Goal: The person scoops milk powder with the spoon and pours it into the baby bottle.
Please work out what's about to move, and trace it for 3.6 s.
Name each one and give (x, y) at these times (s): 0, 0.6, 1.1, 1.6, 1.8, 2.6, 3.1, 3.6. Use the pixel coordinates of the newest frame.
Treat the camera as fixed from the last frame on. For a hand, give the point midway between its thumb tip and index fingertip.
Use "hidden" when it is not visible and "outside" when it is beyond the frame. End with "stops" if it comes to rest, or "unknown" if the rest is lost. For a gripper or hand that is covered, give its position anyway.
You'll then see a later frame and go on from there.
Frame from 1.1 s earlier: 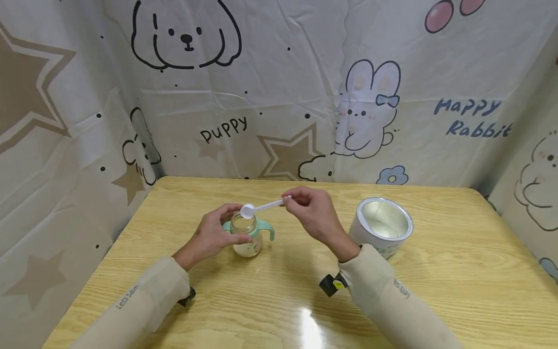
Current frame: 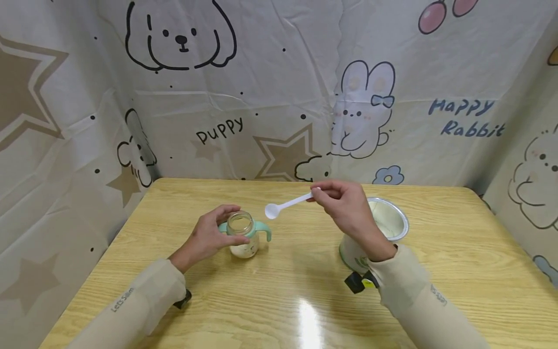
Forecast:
white plastic measuring spoon: (289, 204) (310, 203) (332, 201) (356, 201) (365, 201) (393, 210) (392, 224) hidden
right hand: (309, 190) (330, 189) (353, 187) (378, 189) (390, 189) (408, 198) (400, 206) unknown

